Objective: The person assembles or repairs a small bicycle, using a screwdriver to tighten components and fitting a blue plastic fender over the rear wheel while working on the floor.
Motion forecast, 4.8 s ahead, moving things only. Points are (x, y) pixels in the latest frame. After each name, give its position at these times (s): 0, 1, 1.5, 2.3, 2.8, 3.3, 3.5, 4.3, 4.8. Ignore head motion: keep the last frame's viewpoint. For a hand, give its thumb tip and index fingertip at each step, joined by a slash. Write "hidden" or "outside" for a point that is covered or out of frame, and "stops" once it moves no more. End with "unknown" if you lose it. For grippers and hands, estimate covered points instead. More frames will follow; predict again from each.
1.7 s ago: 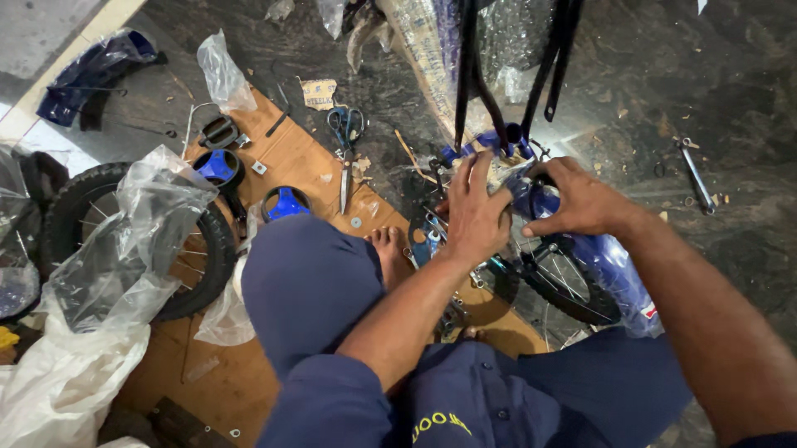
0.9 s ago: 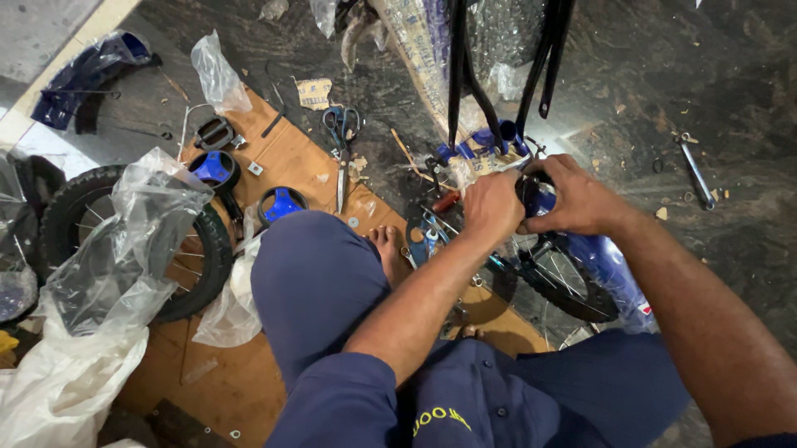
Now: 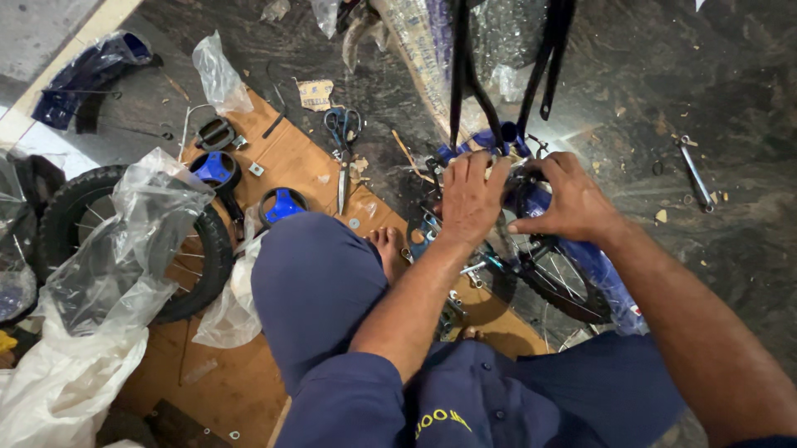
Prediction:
small steel spanner: (503, 165) (496, 167) (494, 168) (495, 172) (420, 148) hidden hidden hidden hidden
left hand: (501, 183)/(510, 156) (498, 195)/(502, 180) (500, 195)/(502, 183) (513, 193)/(506, 183) (435, 145)/(424, 142) (450, 263)/(445, 260) (457, 269)/(452, 263) (459, 174)/(459, 167) (500, 175)/(504, 167)
right hand: (516, 232)/(531, 163) (507, 233)/(529, 161) (509, 232)/(523, 161) (517, 213)/(537, 160) (501, 224)/(515, 155) (510, 219)/(529, 152) (511, 221)/(532, 154) stops

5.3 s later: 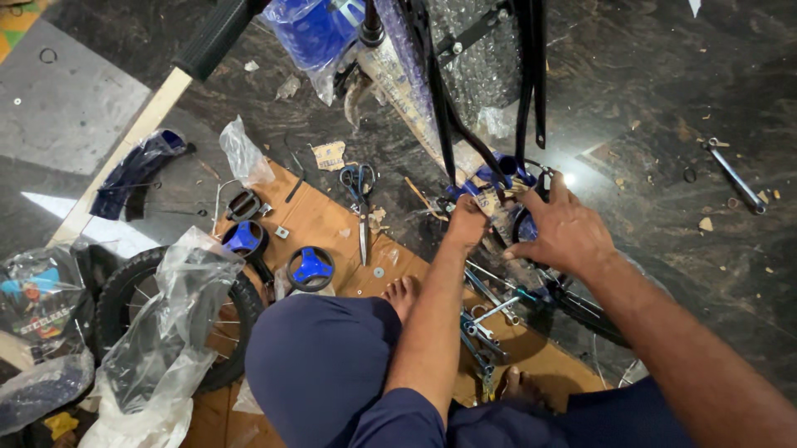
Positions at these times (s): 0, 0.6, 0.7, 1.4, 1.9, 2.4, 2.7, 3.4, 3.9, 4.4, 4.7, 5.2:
right hand: (510, 257)/(521, 191) (509, 255)/(520, 188) (510, 254)/(520, 190) (510, 256)/(527, 187) (506, 256)/(534, 169) (512, 254)/(536, 170) (511, 257)/(536, 174) (508, 251)/(536, 173) (511, 248)/(540, 167) (546, 263)/(574, 225) (546, 256)/(570, 228) (544, 259)/(565, 227)

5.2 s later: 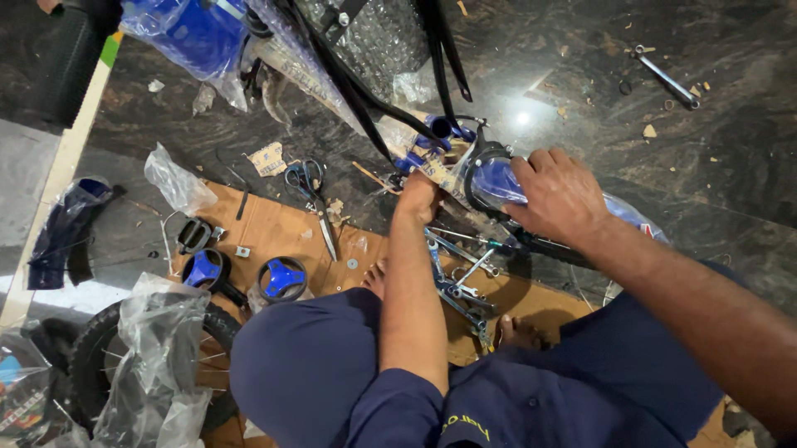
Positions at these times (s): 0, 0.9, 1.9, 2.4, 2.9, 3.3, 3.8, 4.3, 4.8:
slim steel socket spanner: hidden hidden hidden hidden hidden hidden (458, 219) (426, 220) (416, 190)
left hand: (444, 159)/(452, 157) (456, 163)/(466, 160) (442, 180)/(444, 171) (448, 188)/(449, 177) (435, 187)/(432, 168) (433, 177)/(423, 172) (443, 244)/(445, 231) (434, 215)/(436, 203) (421, 193)/(422, 182)
right hand: (510, 209)/(522, 172) (511, 205)/(520, 168) (507, 213)/(521, 173) (508, 218)/(515, 171) (441, 283)/(438, 275) (436, 278)/(436, 258) (471, 205)/(475, 185) (453, 228)/(448, 218) (505, 282)/(507, 254)

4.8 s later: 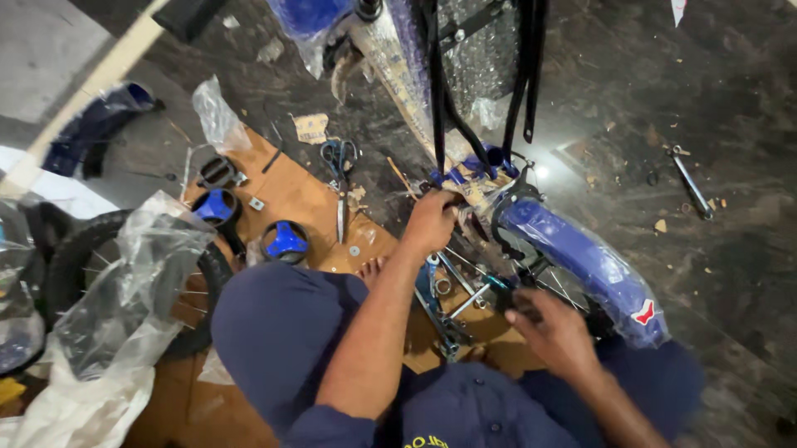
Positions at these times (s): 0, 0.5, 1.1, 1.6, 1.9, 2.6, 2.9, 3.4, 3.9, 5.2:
slim steel socket spanner: (448, 204) (437, 192) (440, 192) (468, 218) (457, 217) (445, 193) (448, 190) (448, 194) (458, 213) (449, 200)
left hand: (454, 208)/(456, 198) (454, 192)/(440, 177) (454, 192)/(444, 184) (475, 224)/(480, 216) (466, 220)/(461, 213) (456, 192)/(455, 193) (454, 182)/(461, 187) (457, 196)/(461, 192) (456, 214)/(455, 209) (456, 198)/(456, 196)
right hand: (511, 316)/(520, 291) (501, 348)/(507, 329) (496, 351)/(498, 328) (490, 351)/(495, 330) (516, 272)/(522, 260) (507, 204)/(523, 148) stops

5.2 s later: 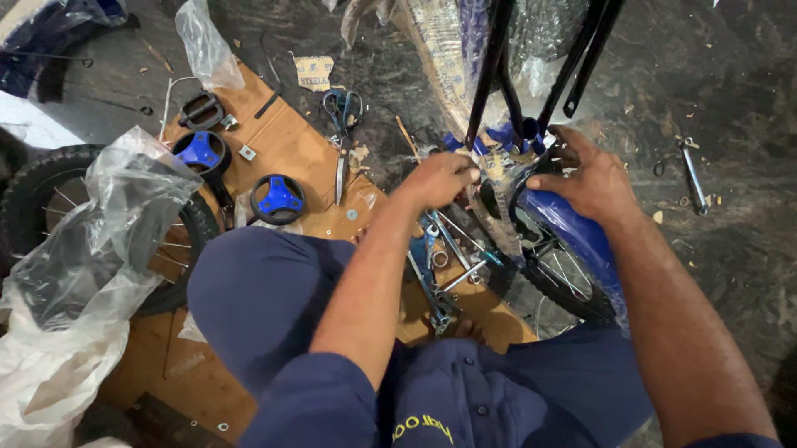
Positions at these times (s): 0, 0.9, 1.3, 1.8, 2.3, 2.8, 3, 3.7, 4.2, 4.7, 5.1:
long screwdriver with teal handle: (481, 249) (481, 249) (481, 249) (481, 249) (481, 249) (481, 249) (481, 249) (481, 249) (481, 249) (481, 249) (461, 248)
slim steel socket spanner: (467, 173) (470, 188) (464, 166) (466, 170) (468, 189) (470, 188) (468, 195) (476, 204) (464, 165) (462, 171) (455, 166)
left hand: (476, 172)/(474, 169) (474, 187)/(471, 181) (473, 174)/(474, 170) (477, 181)/(479, 176) (471, 193)/(469, 186) (481, 193)/(478, 192) (470, 197)/(470, 188) (482, 203)/(480, 193) (470, 170)/(467, 175) (470, 168)/(476, 168) (464, 162)/(472, 161)
right hand: (531, 185)/(559, 127) (531, 189)/(558, 129) (530, 190)/(558, 129) (538, 187)/(555, 127) (535, 183)/(553, 125) (536, 184)/(555, 124) (536, 185)/(553, 125) (534, 185)/(554, 125) (532, 186)/(552, 126) (534, 187)/(557, 125) (468, 260)/(470, 239)

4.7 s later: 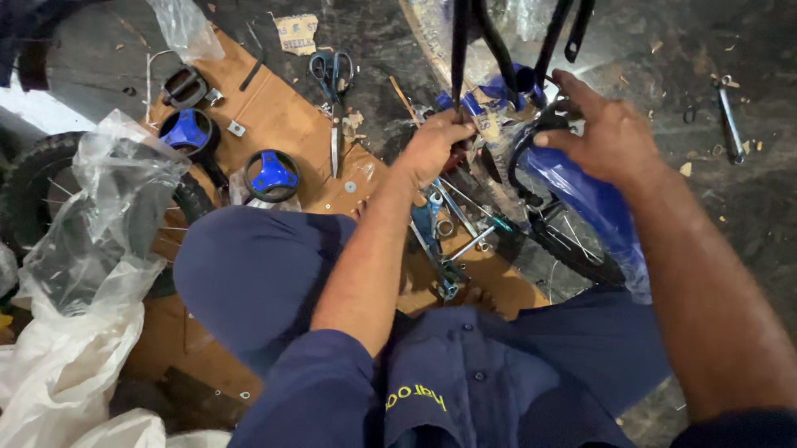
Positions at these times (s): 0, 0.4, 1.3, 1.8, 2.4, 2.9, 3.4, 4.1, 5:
long screwdriver with teal handle: (487, 214) (472, 213) (695, 235) (673, 202) (681, 201) (681, 196) (677, 195) stops
slim steel socket spanner: (462, 131) (453, 126) (471, 122) (468, 123) (469, 123) (468, 125) (469, 134) (479, 143) (478, 148)
left hand: (470, 127)/(477, 127) (462, 121)/(471, 120) (480, 117)/(489, 121) (470, 125)/(480, 125) (473, 124)/(483, 125) (470, 125)/(481, 128) (483, 138)/(489, 135) (483, 148)/(483, 137) (486, 153)/(485, 144)
right hand: (537, 142)/(559, 70) (479, 226)/(480, 204) (712, 289)/(720, 246) (716, 247)/(717, 213) (719, 249)/(728, 212) (717, 243)/(725, 206) (747, 244)/(718, 201) (726, 249)/(703, 197) (747, 252)/(731, 217)

